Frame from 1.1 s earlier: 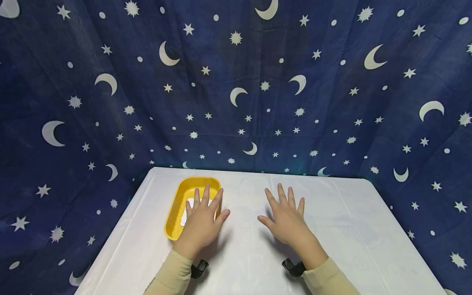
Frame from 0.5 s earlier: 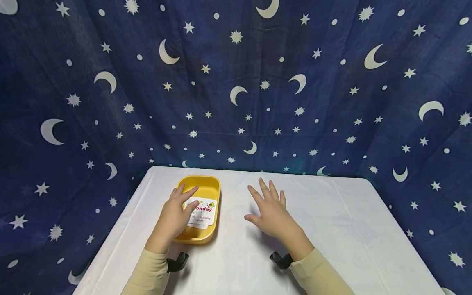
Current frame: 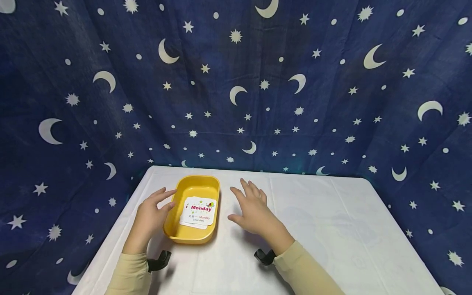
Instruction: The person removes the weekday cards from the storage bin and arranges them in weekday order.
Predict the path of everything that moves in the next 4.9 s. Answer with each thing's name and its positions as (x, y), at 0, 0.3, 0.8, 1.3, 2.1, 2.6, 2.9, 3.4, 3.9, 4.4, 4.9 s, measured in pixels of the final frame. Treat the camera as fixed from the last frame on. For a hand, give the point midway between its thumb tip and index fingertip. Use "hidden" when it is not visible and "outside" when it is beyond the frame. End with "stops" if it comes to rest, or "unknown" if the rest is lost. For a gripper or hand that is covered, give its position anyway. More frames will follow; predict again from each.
left hand: (174, 197) (170, 202) (168, 210) stops
right hand: (231, 203) (220, 205) (205, 207) (195, 211) (193, 211) (196, 213) (195, 213) (194, 210) (195, 210) (196, 204) (195, 200)

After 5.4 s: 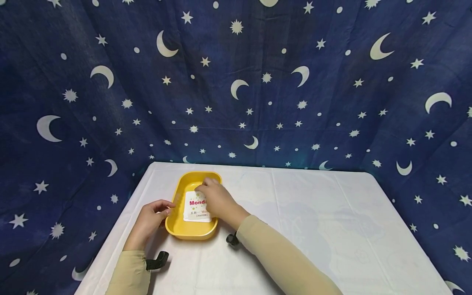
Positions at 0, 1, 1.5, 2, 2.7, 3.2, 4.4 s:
Monday flashcard: (199, 206) (200, 201) (211, 195) (229, 194) (239, 196) stops
right hand: (203, 198) (207, 191) (219, 184) (235, 182) (245, 186) (244, 188) (249, 183)

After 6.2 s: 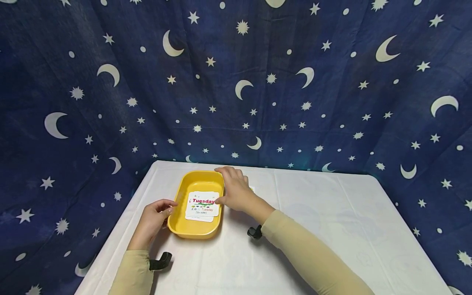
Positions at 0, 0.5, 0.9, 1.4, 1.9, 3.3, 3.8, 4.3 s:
right hand: (215, 186) (201, 196) (195, 200) (197, 204) (200, 204) (199, 208) stops

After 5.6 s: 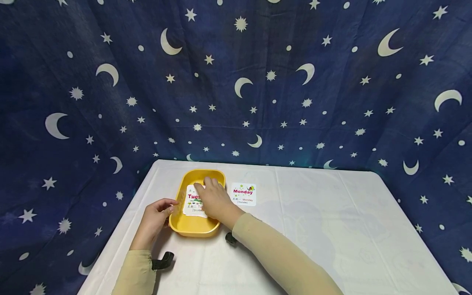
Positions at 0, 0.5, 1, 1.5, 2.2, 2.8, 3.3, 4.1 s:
Tuesday flashcard: (198, 200) (199, 200) (198, 201) (198, 202) (197, 199) (202, 199) (215, 200) (237, 198)
right hand: (200, 196) (203, 196) (203, 196) (204, 192) (206, 188) (212, 188) (224, 188) (246, 186)

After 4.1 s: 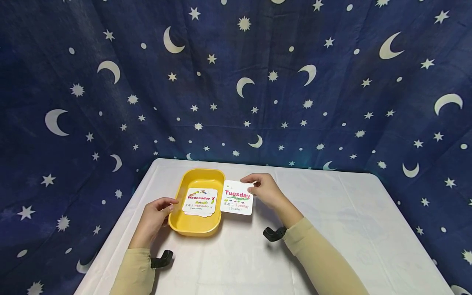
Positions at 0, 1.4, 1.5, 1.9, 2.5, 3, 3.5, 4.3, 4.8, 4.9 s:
Tuesday flashcard: (237, 197) (272, 196) stops
right hand: (246, 186) (279, 187) stops

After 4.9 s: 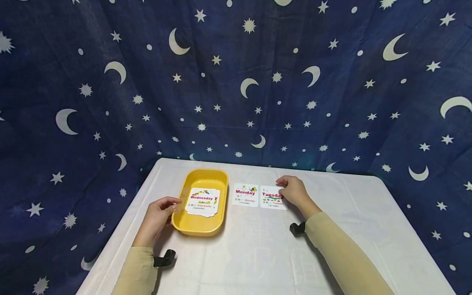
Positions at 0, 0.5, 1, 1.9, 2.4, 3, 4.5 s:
right hand: (280, 188) (277, 185) (267, 184) (247, 188) (235, 192) (219, 194) (197, 200)

